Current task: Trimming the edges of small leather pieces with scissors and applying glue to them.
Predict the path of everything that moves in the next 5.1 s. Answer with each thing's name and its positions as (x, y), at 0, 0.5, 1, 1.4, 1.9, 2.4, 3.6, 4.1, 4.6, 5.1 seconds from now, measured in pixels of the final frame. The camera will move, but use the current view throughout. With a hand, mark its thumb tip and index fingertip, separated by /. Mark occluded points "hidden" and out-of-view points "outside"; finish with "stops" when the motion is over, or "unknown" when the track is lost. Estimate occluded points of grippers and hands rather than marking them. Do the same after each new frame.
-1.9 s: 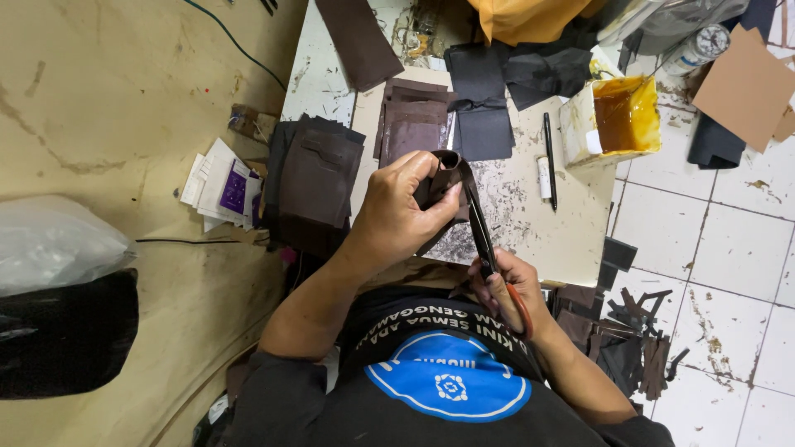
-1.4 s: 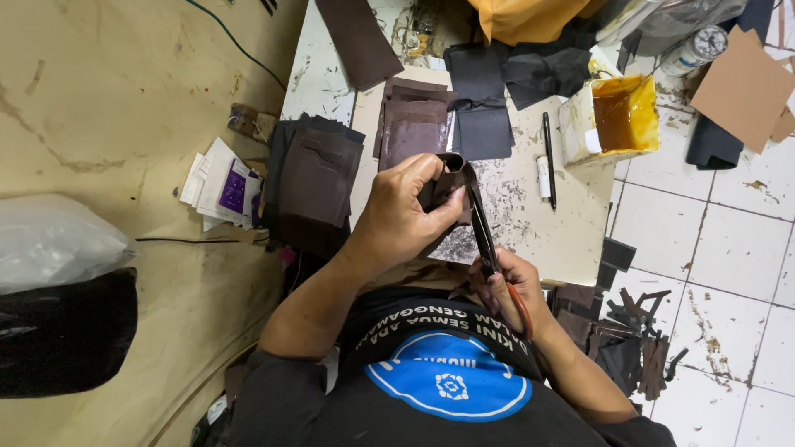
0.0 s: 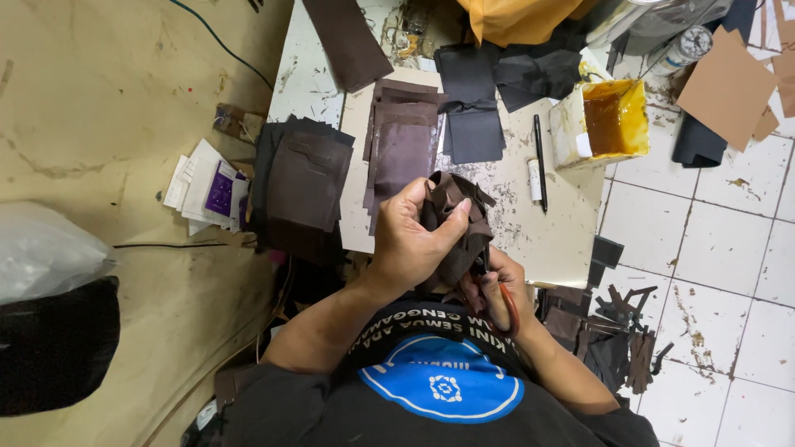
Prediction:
brown lined leather piece: (458, 226) (453, 222) (445, 222) (443, 223) (447, 225) (449, 231) (443, 223) (439, 235) stops
left hand: (464, 204)/(454, 208) (458, 201)/(450, 207) (450, 205)/(439, 209) (449, 208)/(436, 213) (454, 211)/(439, 215) (458, 214)/(446, 217) (453, 207)/(437, 216) (453, 232)/(437, 230) (452, 241)/(438, 240) (452, 241)/(434, 242)
right hand: (491, 272)/(461, 272) (488, 264)/(464, 271) (487, 266)/(458, 264) (482, 275)/(456, 267) (484, 276)/(458, 270) (480, 277)/(461, 281) (488, 271)/(464, 266) (488, 278)/(471, 270) (480, 286)/(471, 273) (479, 282)/(473, 277)

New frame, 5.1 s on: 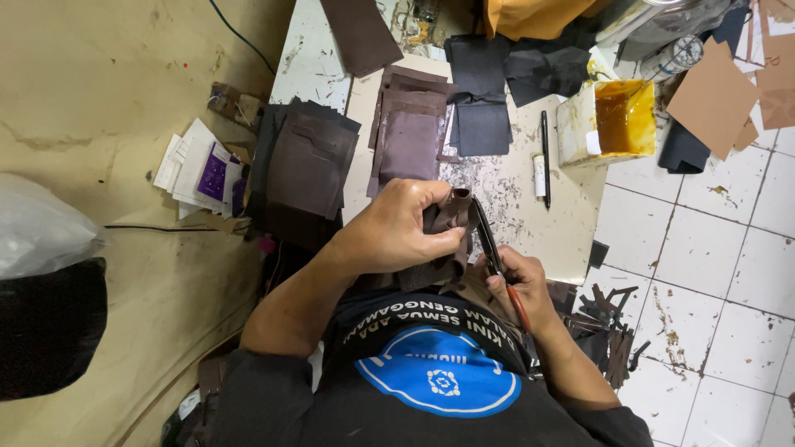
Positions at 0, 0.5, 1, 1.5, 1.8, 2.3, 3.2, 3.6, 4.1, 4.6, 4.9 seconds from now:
red-handled scissors: (496, 263) (497, 260) (498, 262) (512, 239) (509, 207) (506, 194) (512, 191) (513, 192) (509, 208) (505, 209) (514, 213)
brown lined leather piece: (448, 230) (450, 228) (449, 228) (435, 221) (361, 202) (305, 162) stops
brown lined leather piece: (410, 140) (410, 140) (410, 140) (410, 140) (410, 140) (410, 140) (409, 165) (415, 170) (431, 173) (449, 213) (460, 219)
left hand: (464, 231)/(446, 230) (470, 229)/(446, 228) (472, 232)/(448, 229) (467, 229)/(445, 212) (374, 196)/(360, 164) (307, 159)/(269, 125) (417, 139)/(415, 99) (418, 138)/(409, 114) (445, 165)/(413, 126) (459, 201)/(451, 194) (467, 222)/(458, 199)
right hand: (485, 274)/(477, 269) (491, 277)/(477, 264) (483, 274)/(476, 263) (509, 250)/(489, 245) (521, 214)/(487, 212) (520, 193)/(486, 201) (523, 191)/(490, 199) (519, 190)/(490, 199) (473, 220)/(486, 199) (450, 238)/(482, 201) (473, 225)/(493, 205)

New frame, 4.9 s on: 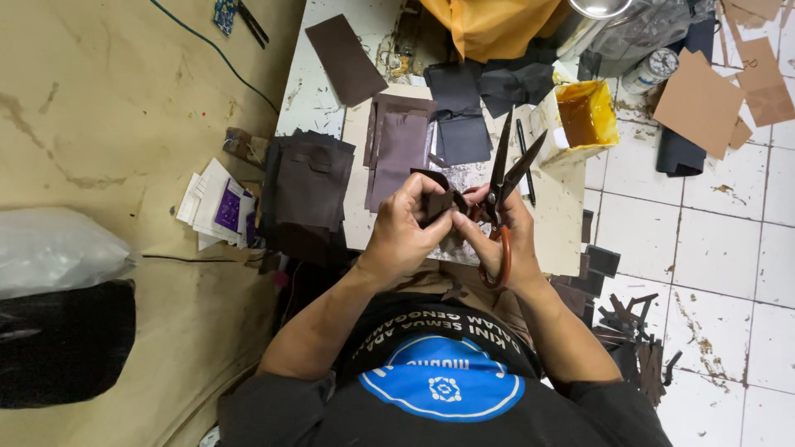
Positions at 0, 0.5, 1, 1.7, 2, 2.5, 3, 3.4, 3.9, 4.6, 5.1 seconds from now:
red-handled scissors: (494, 202) (502, 200) (500, 203) (483, 258) stops
left hand: (453, 214)/(442, 194) (449, 222)/(441, 216) (445, 217)/(435, 215) (434, 205)/(425, 203) (439, 205)/(431, 201) (440, 204)/(433, 201) (442, 205)/(435, 201) (441, 201)/(432, 200) stops
right hand: (459, 217)/(475, 197) (470, 210)/(482, 196) (461, 221)/(476, 204) (477, 270)/(466, 265) (471, 275)/(468, 272) (481, 274)/(467, 276) (480, 276)/(473, 275) (482, 274)/(476, 278) (483, 274)/(475, 278) stops

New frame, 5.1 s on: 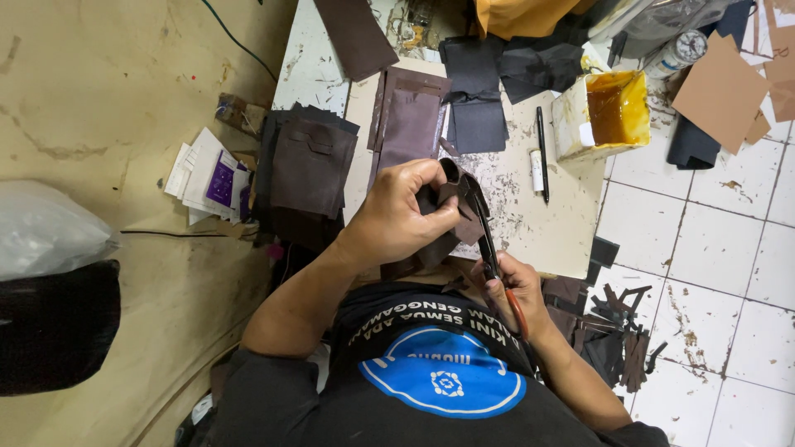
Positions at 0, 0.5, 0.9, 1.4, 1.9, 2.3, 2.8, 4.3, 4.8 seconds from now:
red-handled scissors: (492, 263) (490, 263) (486, 268) (488, 267) (487, 265) (488, 265) (488, 267) (509, 270) (506, 263)
brown lined leather piece: (450, 214) (448, 216) (455, 229) (460, 235) (461, 236) (460, 234) (457, 238) (456, 212) (454, 214)
left hand: (453, 198)/(441, 201) (454, 201)/(440, 204) (467, 209)/(456, 216) (455, 213)/(447, 218) (453, 211)/(445, 218) (452, 210)/(445, 215) (458, 215)/(443, 221) (452, 213)/(439, 210) (450, 215)/(440, 217)
right hand: (490, 276)/(475, 274) (489, 280)/(473, 275) (492, 282)/(465, 271) (492, 275)/(469, 271) (487, 266)/(472, 268) (497, 275)/(468, 272) (491, 274)/(475, 278) (494, 282)/(493, 273) (478, 277)/(496, 256)

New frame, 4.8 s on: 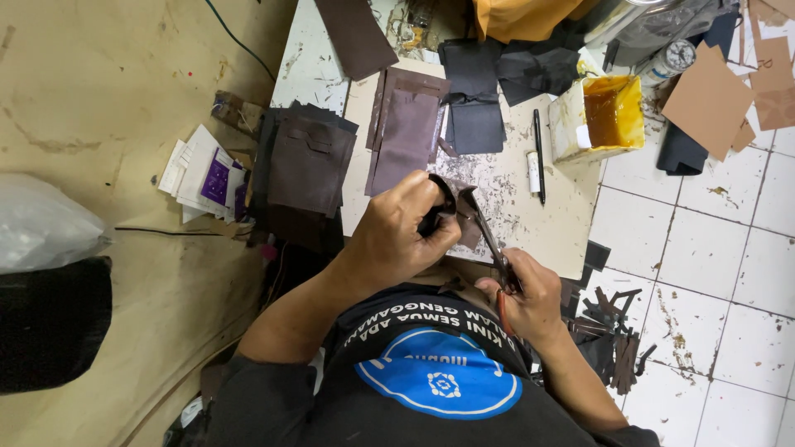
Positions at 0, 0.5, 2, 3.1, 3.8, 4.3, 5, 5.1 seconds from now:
red-handled scissors: (502, 263) (499, 263) (487, 193) (518, 224) stops
brown lined leather piece: (452, 214) (450, 214) (303, 155) stops
small brown leather scrap: (447, 147) (447, 147) (447, 147) (447, 147) (447, 147) (445, 164) (441, 189) (441, 193)
left hand: (448, 214)/(439, 215) (452, 205)/(432, 213) (321, 143)/(275, 98) (453, 244)/(460, 221) (422, 119)/(394, 85) (443, 159)/(439, 152) (428, 200)/(431, 187) (430, 199)/(429, 191)
right hand: (475, 277)/(493, 257) (473, 275)/(490, 257) (497, 194)/(467, 202) (534, 229)/(496, 232) (524, 228)/(496, 226) stops

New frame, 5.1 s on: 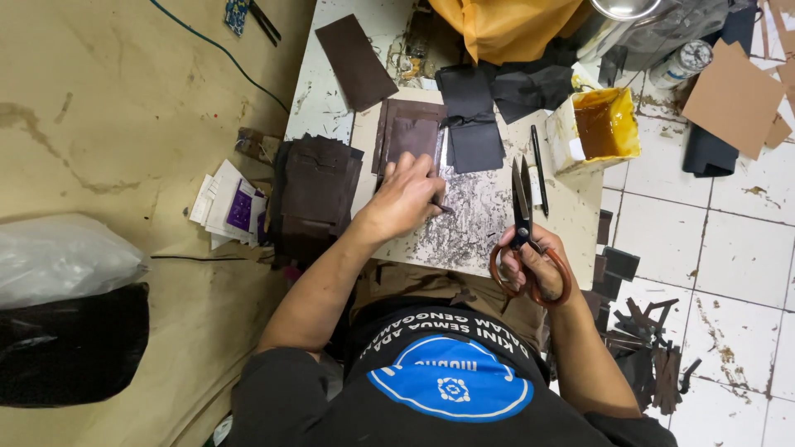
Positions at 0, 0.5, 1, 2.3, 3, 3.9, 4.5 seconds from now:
brown lined leather piece: (410, 159) (410, 159) (410, 159) (412, 171) (413, 172) (421, 174) (422, 175)
left hand: (437, 215)/(435, 207) (449, 265)/(456, 262) (437, 201)/(434, 203) (416, 155)/(384, 123) (412, 156)/(386, 130) (395, 142)/(384, 141) (392, 140)/(385, 142)

